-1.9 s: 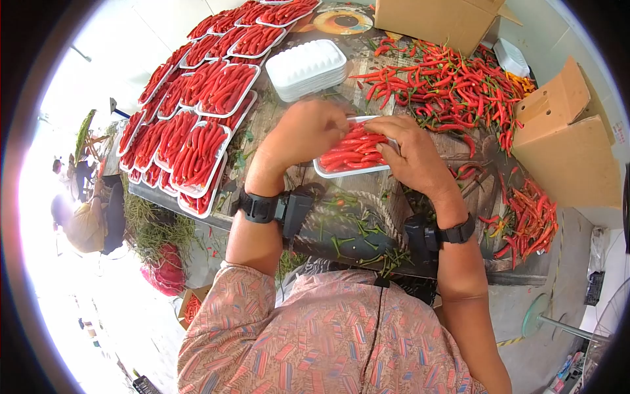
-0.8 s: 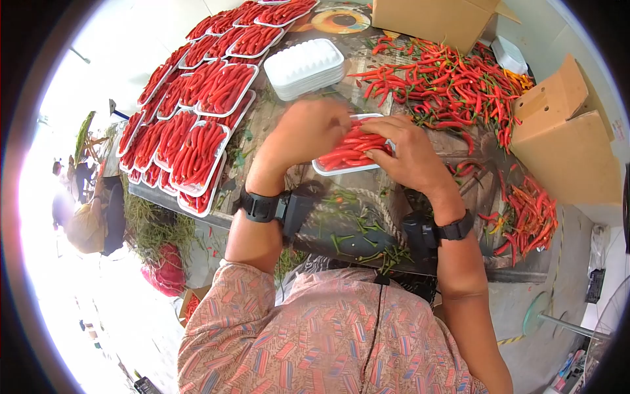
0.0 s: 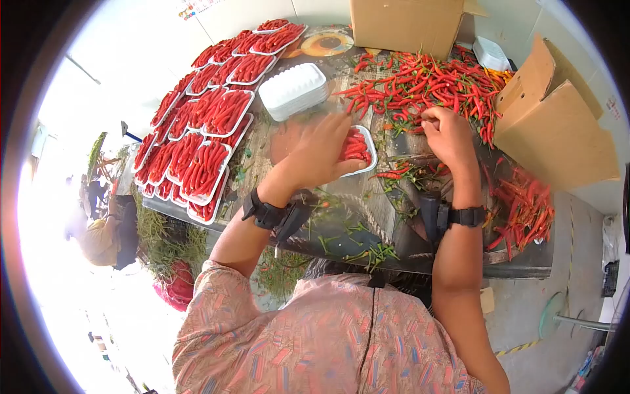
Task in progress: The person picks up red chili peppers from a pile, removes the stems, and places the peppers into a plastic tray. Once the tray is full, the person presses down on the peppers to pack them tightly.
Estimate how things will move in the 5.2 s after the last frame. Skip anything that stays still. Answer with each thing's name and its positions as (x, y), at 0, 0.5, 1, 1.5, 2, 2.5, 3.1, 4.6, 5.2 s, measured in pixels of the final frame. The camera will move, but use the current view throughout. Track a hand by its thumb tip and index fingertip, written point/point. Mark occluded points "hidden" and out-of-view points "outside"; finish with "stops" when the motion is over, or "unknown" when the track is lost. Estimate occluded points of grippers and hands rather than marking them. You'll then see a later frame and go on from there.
small red chili pepper: (417, 130) (428, 128) (422, 134) (368, 126) (319, 103) (335, 127) (330, 133) (336, 135) hidden
left hand: (359, 163)/(349, 121) (363, 163)/(354, 124) (357, 144)/(353, 113) (368, 134)/(365, 124) (320, 112)/(322, 106) (332, 130)/(336, 124) (316, 131)/(316, 123) (319, 142)/(323, 138) (321, 142)/(324, 139)
right hand: (423, 121)/(422, 114) (442, 138)/(444, 130) (434, 132)/(438, 126) (376, 122)/(377, 120) (353, 150)/(350, 157) (351, 138)/(349, 127) (358, 140)/(351, 126) (355, 149)/(348, 138) (384, 129)/(379, 118)

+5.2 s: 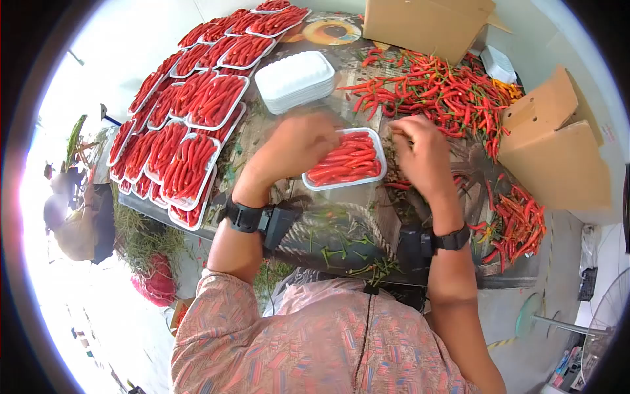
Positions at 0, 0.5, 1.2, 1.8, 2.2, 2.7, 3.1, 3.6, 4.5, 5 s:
red chili pepper with a yellow tip: hidden (426, 135) (389, 126) (397, 120) (504, 91) hidden hidden hidden hidden hidden
curled red chili pepper: hidden hidden hidden hidden hidden hidden (412, 120) (414, 113) (354, 124) (353, 138)
left hand: (329, 146)/(332, 142) (328, 147)/(332, 141) (351, 151)/(351, 142) (364, 230)/(359, 221) (359, 178)/(357, 170) (346, 156)/(340, 154) (354, 160)/(347, 157) (353, 156)/(349, 151) (356, 140)/(356, 122) (349, 143)/(355, 128)
right hand: (399, 137)/(395, 124) (433, 142)/(433, 133) (382, 135)/(383, 128) (391, 129)/(386, 124) (488, 94)/(500, 84) (500, 23)/(499, 19) (415, 127)/(417, 118) (414, 121)/(415, 113) (388, 176)/(400, 182) (370, 136)/(363, 131)

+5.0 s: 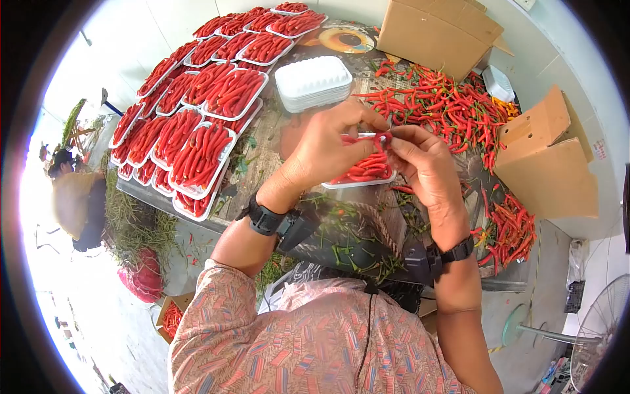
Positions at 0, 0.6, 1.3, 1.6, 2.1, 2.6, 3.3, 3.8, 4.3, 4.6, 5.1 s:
curled red chili pepper: (376, 140) (389, 136) (396, 139) (388, 142) (380, 140) (379, 133) (385, 134) stops
left hand: (374, 144)/(380, 131) (356, 131)/(360, 125) (389, 146)/(393, 133) (382, 135)/(385, 125) (379, 133)/(383, 128) (386, 126)/(386, 124) (394, 132)/(393, 134) (390, 141)/(387, 133) (389, 128)/(387, 129) (386, 127)/(387, 130) (389, 136)/(388, 134)

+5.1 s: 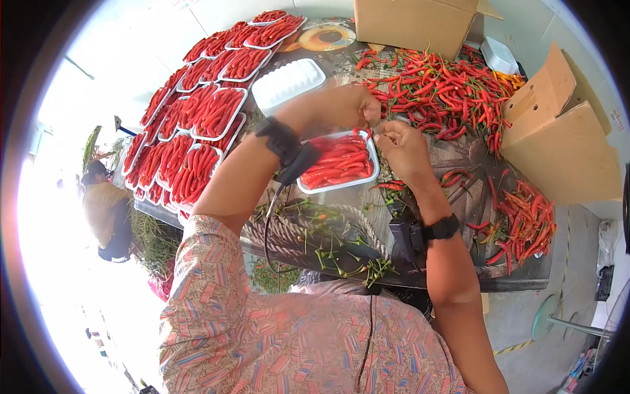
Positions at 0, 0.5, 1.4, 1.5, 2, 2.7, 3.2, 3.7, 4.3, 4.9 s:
long red chili pepper: hidden hidden hidden hidden hidden hidden (456, 135) (385, 171) (353, 156) (356, 119)
left hand: (369, 130)/(369, 129) (363, 139)/(364, 131) (361, 134)/(358, 129) (361, 136)/(360, 130) (362, 145)/(360, 133) (323, 132)/(318, 129) (322, 135)/(322, 135) (347, 155)/(350, 139) (334, 136)/(338, 137) (327, 136)/(332, 139)
right hand: (375, 137)/(374, 130) (374, 138)/(371, 131) (372, 142)/(369, 132) (372, 144)/(371, 133) (375, 141)/(372, 134) (425, 122)/(424, 116) (455, 130)/(462, 130) (379, 147)/(378, 128) (350, 151)/(345, 133) (357, 128)/(349, 121)

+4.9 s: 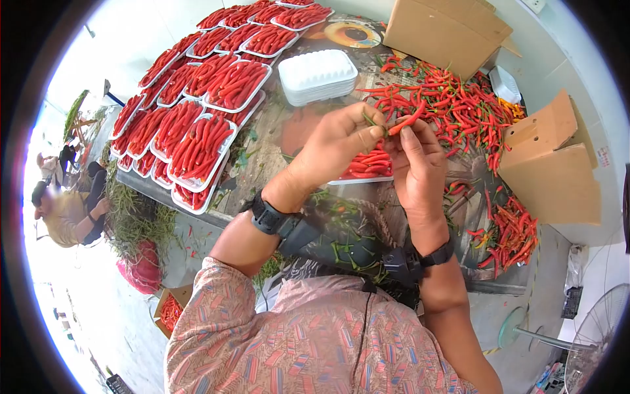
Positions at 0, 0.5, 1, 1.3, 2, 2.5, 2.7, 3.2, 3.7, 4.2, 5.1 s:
long red chili pepper: (408, 121) (380, 132) (366, 135) (366, 136) (365, 137) (367, 140) hidden hidden hidden hidden hidden
slender red chili pepper: hidden hidden hidden hidden hidden hidden hidden (449, 154) (379, 137) (380, 138) (367, 135)
left hand: (380, 131)/(380, 134) (351, 112)/(354, 112) (342, 135)/(346, 131) (344, 137)/(347, 133) (345, 137)/(355, 131) (349, 141)/(358, 140) (347, 139)/(358, 136) (347, 132)/(353, 126) (365, 142)/(363, 134) (366, 145)/(367, 137) (357, 130)/(358, 125)
right hand: (407, 129)/(400, 121) (396, 137)/(390, 127) (387, 137)/(383, 128) (385, 138)/(380, 130) (385, 140)/(377, 132) (384, 139)/(374, 135) (387, 142)/(372, 137) (453, 161)/(450, 151) (389, 147)/(390, 136) (386, 145)/(388, 133) (365, 136)/(365, 125)

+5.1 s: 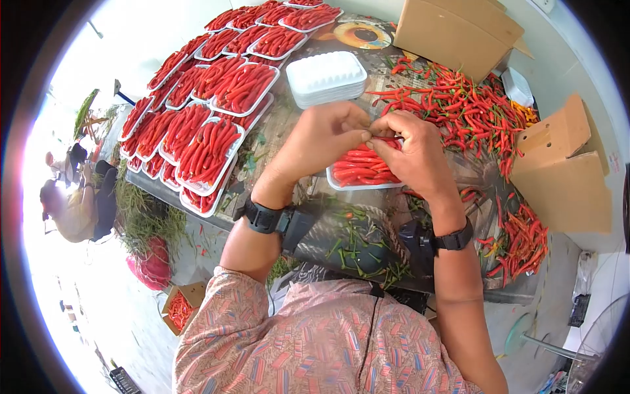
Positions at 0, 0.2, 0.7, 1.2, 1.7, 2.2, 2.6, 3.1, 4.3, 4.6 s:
slender red chili pepper: (375, 141) (369, 127) (365, 123) (367, 137) (366, 140) (367, 140) (366, 141) (367, 142) hidden hidden
left hand: (365, 136)/(366, 130) (349, 123)/(353, 119) (348, 126)/(352, 120) (348, 130)/(353, 124) (347, 132)/(351, 128) (348, 134)/(353, 131) (348, 136)/(355, 132) stops
right hand: (373, 143)/(373, 131) (385, 137)/(384, 125) (393, 143)/(387, 137) (393, 142)/(387, 139) (394, 143)/(387, 137) (394, 141)/(386, 136) (392, 141)/(384, 137) (390, 142)/(384, 137) (445, 150)/(446, 142) (447, 150)/(446, 142)

